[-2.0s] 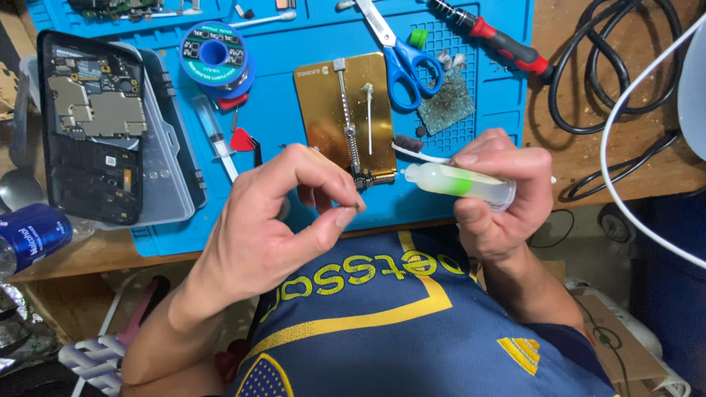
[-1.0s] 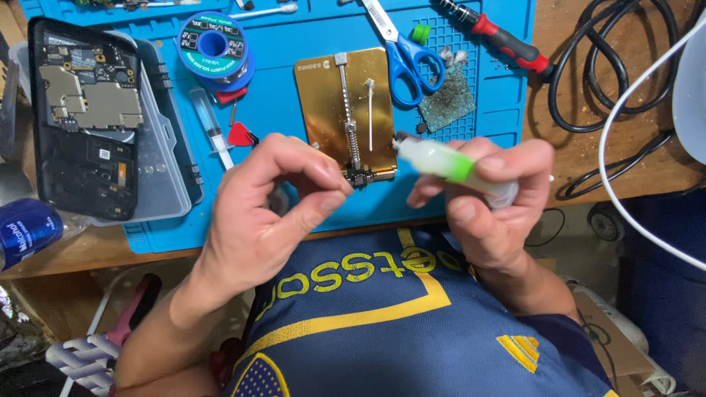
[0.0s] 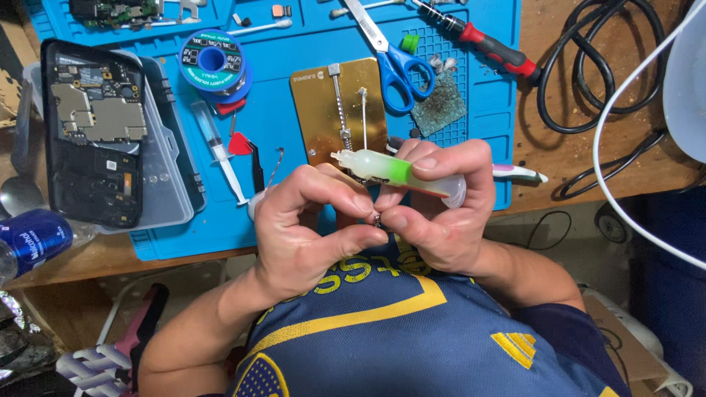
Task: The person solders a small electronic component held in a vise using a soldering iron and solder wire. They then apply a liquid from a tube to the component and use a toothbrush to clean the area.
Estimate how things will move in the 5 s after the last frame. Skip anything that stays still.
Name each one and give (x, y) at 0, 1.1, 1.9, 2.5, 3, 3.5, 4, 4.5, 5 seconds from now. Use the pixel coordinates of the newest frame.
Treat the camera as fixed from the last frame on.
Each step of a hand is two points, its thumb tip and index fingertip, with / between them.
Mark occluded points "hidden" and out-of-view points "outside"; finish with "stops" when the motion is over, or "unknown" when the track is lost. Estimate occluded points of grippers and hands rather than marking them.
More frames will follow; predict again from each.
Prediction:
flux syringe tube with green label: (399, 173) (411, 195) (480, 217) (454, 222) (451, 223) (453, 225) (459, 224) (457, 250) (445, 269)
tiny metal connector component: (377, 219) (372, 223) (351, 224) (368, 233) (371, 233) (374, 236) stops
left hand: (382, 240)/(354, 211) (380, 229)/(359, 217) (366, 237)/(336, 216) (379, 241)/(359, 220) (383, 239)/(367, 219) (386, 242)/(373, 222) stops
right hand: (388, 215)/(426, 177) (395, 224)/(436, 202) (509, 252)/(504, 192) (482, 250)/(467, 199) (468, 245)/(464, 197) (466, 242)/(460, 201) (475, 245)/(464, 196) (464, 273)/(468, 251) (449, 297)/(445, 280)

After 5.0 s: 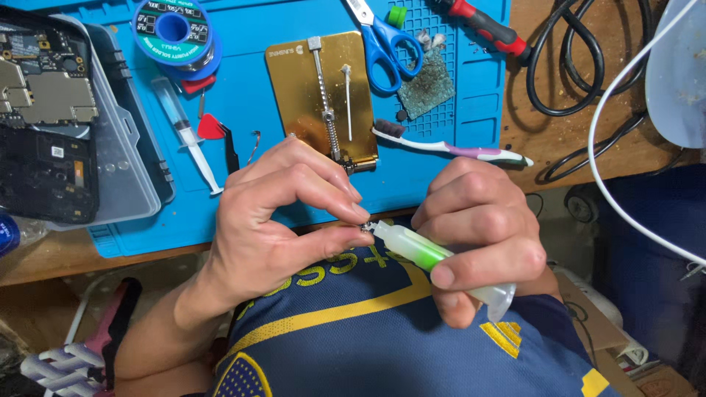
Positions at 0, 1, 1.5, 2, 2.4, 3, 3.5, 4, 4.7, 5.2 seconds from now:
flux syringe tube with green label: (439, 262) (480, 134) (535, 103) (496, 92) (491, 60) (280, 7) (273, 25) stops
tiny metal connector component: (367, 226) (343, 222) (320, 214) (312, 199) (300, 197) (299, 220) (292, 207) (292, 207) (343, 217) (339, 219)
left hand: (375, 239)/(360, 214) (353, 231)/(331, 211) (334, 221)/(307, 202) (322, 210)/(299, 192) (309, 207)/(284, 192) (310, 230)/(290, 212) (306, 215)/(283, 198) (304, 214)/(281, 199) (345, 227)/(333, 208) (340, 228)/(329, 212)
right hand: (445, 292)/(440, 273) (474, 150)/(535, 123) (530, 106)/(558, 85) (481, 94)/(523, 80) (481, 66)/(513, 38) (278, 15)/outside (268, 46)/(291, 4) (319, 61)/(343, 1) (353, 221)/(353, 209) (345, 218)/(348, 214)

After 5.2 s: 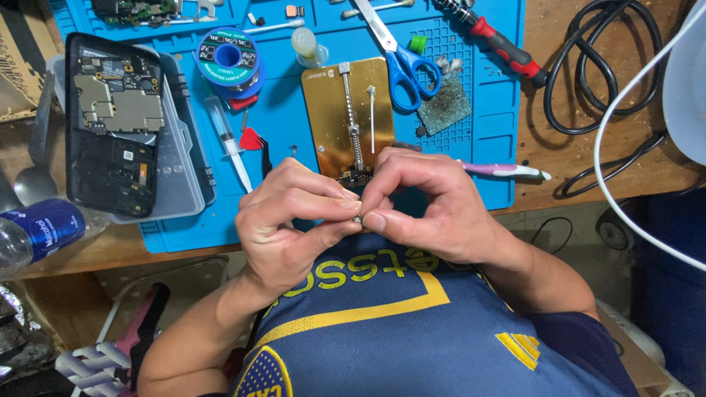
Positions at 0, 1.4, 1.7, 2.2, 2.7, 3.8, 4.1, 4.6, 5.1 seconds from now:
tiny metal connector component: (359, 218) (246, 245) (246, 245) (247, 244) (252, 239) (302, 220) (327, 206) (347, 200) (356, 199)
black curved tweezers: (266, 160) (266, 160) (277, 162) (296, 165) (374, 192) (410, 211) (415, 214) (395, 218) (396, 218)
left hand: (359, 226)/(349, 212) (241, 251)/(231, 243) (241, 252)/(233, 243) (241, 251)/(235, 243) (247, 248)/(237, 237) (300, 225)/(287, 221) (328, 213)/(313, 205) (347, 206)/(331, 199) (356, 204)/(339, 195)
right hand: (364, 217)/(367, 214) (276, 171)/(269, 163) (258, 169)/(270, 171) (301, 157)/(324, 162) (390, 173)/(368, 177) (386, 219)/(369, 202) (405, 226)/(397, 202) (409, 218)/(399, 223) (404, 215)/(397, 227)

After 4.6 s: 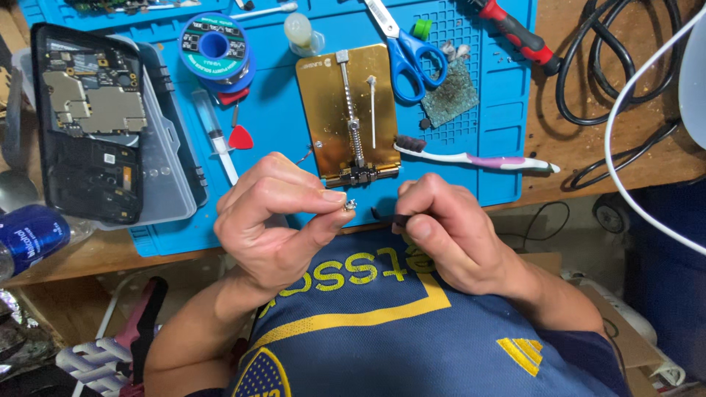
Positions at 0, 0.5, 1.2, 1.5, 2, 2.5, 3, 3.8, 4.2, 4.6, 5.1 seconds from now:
tiny metal connector component: (350, 205) (360, 203) (366, 211) (370, 214) (373, 214) (376, 212) (377, 210) (377, 210) (382, 204) (369, 184) (365, 181)
black curved tweezers: (399, 219) (401, 217) (457, 187) (416, 209) (416, 207) (418, 205) (419, 203) (418, 204) (421, 199) (405, 183) (399, 180)
white and purple toothbrush: (474, 160) (474, 160) (474, 160) (474, 160) (474, 160) (474, 160) (474, 160) (474, 160) (474, 160) (456, 144) (451, 143)
left hand: (350, 211)/(333, 204) (360, 209)/(341, 199) (363, 216)/(351, 205) (367, 214)/(356, 207) (374, 216)/(360, 207) (374, 212)/(360, 205) (376, 209)/(362, 201) (377, 208)/(364, 202) (373, 210)/(358, 197) (362, 189)/(330, 153) (364, 168)/(349, 138)
right hand: (417, 223)/(405, 226) (411, 219)/(402, 229) (452, 200)/(438, 177) (425, 218)/(414, 193) (415, 216)/(407, 190) (415, 213)/(408, 189) (419, 210)/(409, 188) (415, 215)/(407, 188) (419, 206)/(411, 181) (400, 185)/(403, 167) (396, 184)/(400, 166)

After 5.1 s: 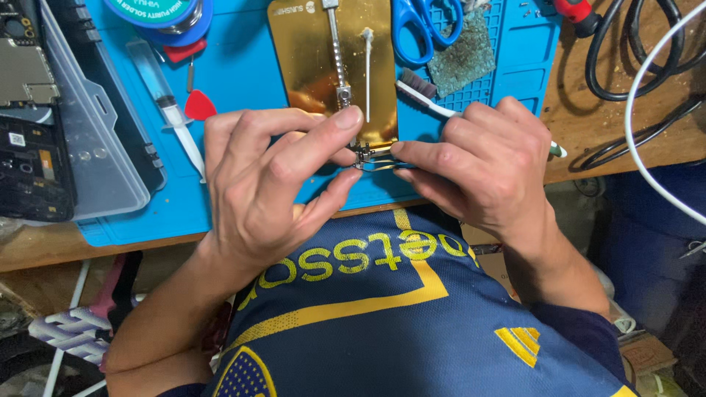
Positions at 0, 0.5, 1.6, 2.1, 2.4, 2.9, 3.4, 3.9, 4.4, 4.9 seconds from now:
black curved tweezers: (402, 164) (401, 163) (446, 149) (444, 149) (442, 152) (440, 151) (446, 151) stops
white and purple toothbrush: (459, 116) (477, 123) stops
left hand: (360, 150)/(343, 117) (355, 148)/(340, 114) (353, 126)/(400, 119) (358, 121)/(391, 118) (343, 149)/(359, 128) (355, 135)/(390, 138) (374, 178)/(381, 180) (362, 135)/(377, 162) (355, 134)/(360, 150) (350, 131)/(365, 127)
right hand: (397, 168)/(401, 145) (396, 165)/(401, 143) (447, 156)/(442, 129) (446, 155)/(442, 129) (444, 156)/(441, 133) (440, 159)/(437, 132) (442, 156)/(439, 132) stops

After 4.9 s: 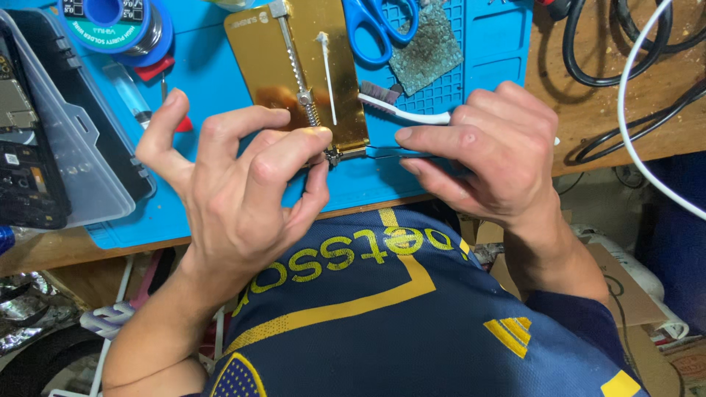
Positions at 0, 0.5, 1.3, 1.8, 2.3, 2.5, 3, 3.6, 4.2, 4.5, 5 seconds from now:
black curved tweezers: (408, 152) (410, 152) (385, 180) (367, 192) (367, 186) (366, 186) (371, 183) (370, 181) (371, 180) (370, 180) (365, 180)
left hand: (309, 135)/(314, 131) (305, 146)/(316, 160) (310, 146)/(313, 158) (310, 148)/(298, 133) (311, 154)/(297, 125) (313, 153)/(294, 125) (315, 154)/(295, 124) (316, 152)/(298, 126) stops
right hand: (403, 160)/(402, 132) (404, 159)/(404, 132) (371, 184)/(384, 164) (354, 195)/(368, 181) (359, 192)/(375, 182) (358, 192)/(374, 181) (356, 186)/(374, 172) (355, 184)/(373, 170) (356, 183)/(374, 169) (357, 186)/(374, 170) (361, 180)/(373, 171)

